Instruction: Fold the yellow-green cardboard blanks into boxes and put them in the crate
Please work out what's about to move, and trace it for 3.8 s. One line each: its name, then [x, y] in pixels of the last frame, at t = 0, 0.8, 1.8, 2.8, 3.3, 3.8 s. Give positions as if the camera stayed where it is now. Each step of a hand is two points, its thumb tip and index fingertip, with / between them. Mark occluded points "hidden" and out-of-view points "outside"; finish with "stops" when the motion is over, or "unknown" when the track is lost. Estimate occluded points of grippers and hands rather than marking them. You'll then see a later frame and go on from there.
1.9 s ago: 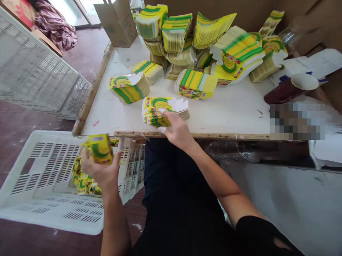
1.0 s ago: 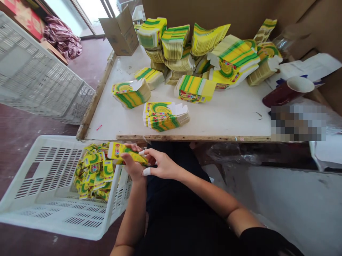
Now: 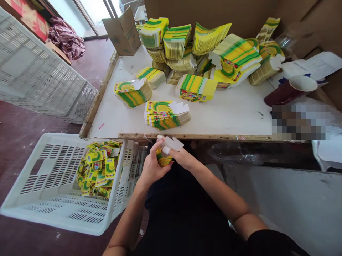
yellow-green cardboard box: [165, 107] [165, 107] [159, 109] [154, 149] [160, 154] [158, 154]
left hand: [169, 160]/[161, 142] [161, 158]/[156, 146] [147, 154]/[141, 147] [135, 155]/[145, 143] [166, 161]/[153, 145] [163, 160]/[155, 145]
right hand: [160, 147]/[157, 135] [163, 154]/[155, 149] [170, 115]/[165, 105] [168, 147]/[164, 150] [161, 150]/[156, 136] [158, 160]/[149, 146]

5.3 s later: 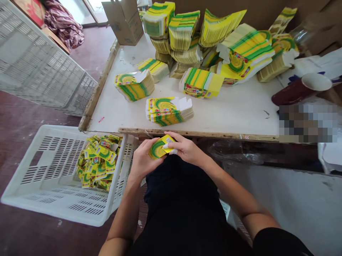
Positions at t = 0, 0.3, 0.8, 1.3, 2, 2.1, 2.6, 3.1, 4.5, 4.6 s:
yellow-green cardboard box: [161, 147] [160, 147] [100, 158] hidden hidden hidden hidden hidden hidden hidden
yellow-green cardboard box: [166, 105] [166, 105] [163, 105] [136, 148] [158, 146] [156, 151] [162, 150] [165, 149] [100, 150] [98, 156]
left hand: [164, 153]/[161, 140] [164, 152]/[160, 139] [112, 153]/[95, 149] [129, 147]/[141, 139] [132, 152]/[144, 138] [140, 161]/[144, 135] [168, 160]/[154, 142] [168, 159]/[161, 148] [120, 150]/[97, 146] [113, 152]/[94, 149]
right hand: [167, 151]/[161, 149] [163, 151]/[156, 137] [173, 109]/[169, 101] [150, 157]/[147, 145] [171, 142]/[167, 146] [168, 146]/[164, 151] [166, 142]/[160, 132] [160, 147]/[157, 135] [166, 120]/[160, 109] [170, 112]/[165, 102]

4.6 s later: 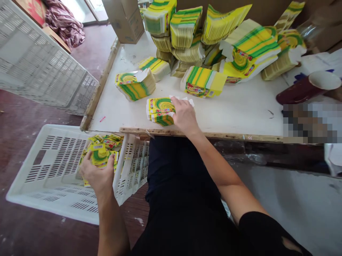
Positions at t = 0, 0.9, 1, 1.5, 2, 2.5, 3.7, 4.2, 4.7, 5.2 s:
yellow-green cardboard box: [162, 106] [146, 144] [151, 144] [161, 151] [166, 154] [162, 150] [163, 150] [103, 151] hidden hidden
yellow-green cardboard box: hidden [168, 105] [168, 105] [168, 105] [168, 105] [168, 105] [168, 105] [164, 106] [158, 111] [136, 148]
left hand: [115, 152]/[96, 149] [138, 150]/[145, 139] [150, 147]/[150, 142] [166, 162]/[156, 141] [171, 160]/[165, 149] [163, 156]/[157, 144] [169, 158]/[162, 144] [119, 152]/[96, 147] [161, 153]/[153, 137] [125, 159]/[141, 142]
right hand: [173, 111]/[167, 101] [152, 158]/[152, 146] [157, 153]/[157, 148] [164, 157]/[159, 157] [161, 151]/[154, 139] [164, 153]/[155, 142] [160, 145]/[160, 142] [165, 117]/[162, 109] [166, 123]/[162, 110] [144, 168]/[144, 150]

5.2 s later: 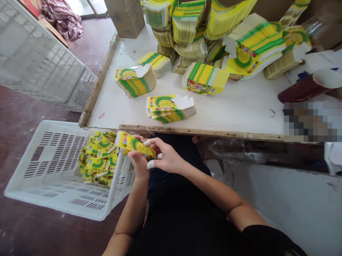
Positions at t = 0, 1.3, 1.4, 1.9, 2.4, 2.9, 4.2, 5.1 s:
yellow-green cardboard box: [136, 145] [168, 152] [169, 152] [166, 151] [166, 148] [108, 145] hidden hidden
yellow-green cardboard box: [168, 102] [168, 102] [168, 102] [168, 102] [168, 102] [164, 103] [146, 146] [155, 139]
left hand: [125, 156]/[141, 139] [172, 158]/[166, 144] [172, 158]/[168, 145] [167, 157]/[158, 141] [170, 155]/[165, 142] [129, 146]/[103, 139] [151, 146]/[143, 140] [148, 141]/[154, 143]
right hand: [144, 166]/[144, 147] [165, 147]/[158, 136] [166, 146]/[158, 137] [169, 151]/[158, 140] [171, 153]/[165, 150] [168, 119]/[163, 105] [151, 162]/[152, 153] [159, 144]/[163, 146]

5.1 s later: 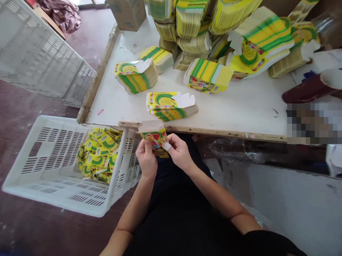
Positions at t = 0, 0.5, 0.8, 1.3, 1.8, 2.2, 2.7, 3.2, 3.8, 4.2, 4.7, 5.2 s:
yellow-green cardboard box: [156, 138] [158, 137] [160, 143] [163, 146] [173, 149] [172, 152] [167, 146] [167, 148] hidden hidden hidden hidden
yellow-green cardboard box: [168, 100] [168, 100] [168, 100] [168, 100] [168, 100] [168, 100] [168, 100] [168, 100] [164, 100] [145, 129] [146, 143] [151, 139]
left hand: [147, 139]/[154, 142] [150, 140]/[155, 142] [148, 139]/[151, 137] [155, 154]/[145, 134] [176, 158]/[168, 144] [175, 156]/[171, 144] [168, 153]/[162, 139] [168, 155]/[166, 141] [125, 144]/[109, 136] [148, 145]/[146, 126] [123, 149]/[146, 134] [143, 139]/[150, 139]
right hand: [159, 143]/[163, 144] [160, 145]/[163, 146] [165, 146]/[165, 148] [168, 147]/[163, 149] [172, 143]/[170, 126] [171, 142]/[159, 136] [170, 147]/[159, 136] [171, 154]/[166, 150] [171, 105]/[168, 96] [161, 133]/[158, 120] [150, 158]/[150, 143] [157, 145]/[161, 146]

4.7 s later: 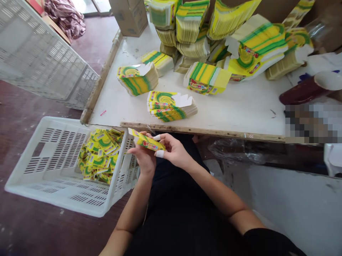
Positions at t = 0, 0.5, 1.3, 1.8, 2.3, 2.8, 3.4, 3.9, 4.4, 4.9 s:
yellow-green cardboard box: [147, 142] [151, 138] [170, 148] [172, 150] [166, 149] [167, 149] [141, 143] hidden hidden hidden
yellow-green cardboard box: [169, 99] [169, 99] [169, 99] [169, 99] [169, 99] [169, 99] [169, 99] [162, 99] [134, 144] [153, 141]
left hand: [125, 147]/[147, 134] [144, 138]/[151, 139] [176, 156]/[165, 139] [174, 157]/[171, 145] [167, 153]/[162, 139] [169, 158]/[165, 139] [149, 148]/[135, 135] [150, 145]/[145, 139] [114, 144]/[138, 138] [146, 141]/[148, 139]
right hand: [151, 156]/[150, 142] [157, 144]/[161, 145] [169, 142]/[162, 131] [168, 146]/[159, 137] [167, 148]/[157, 145] [171, 157]/[161, 157] [165, 137]/[161, 125] [172, 107]/[169, 98] [144, 164]/[143, 147] [164, 145]/[161, 146]

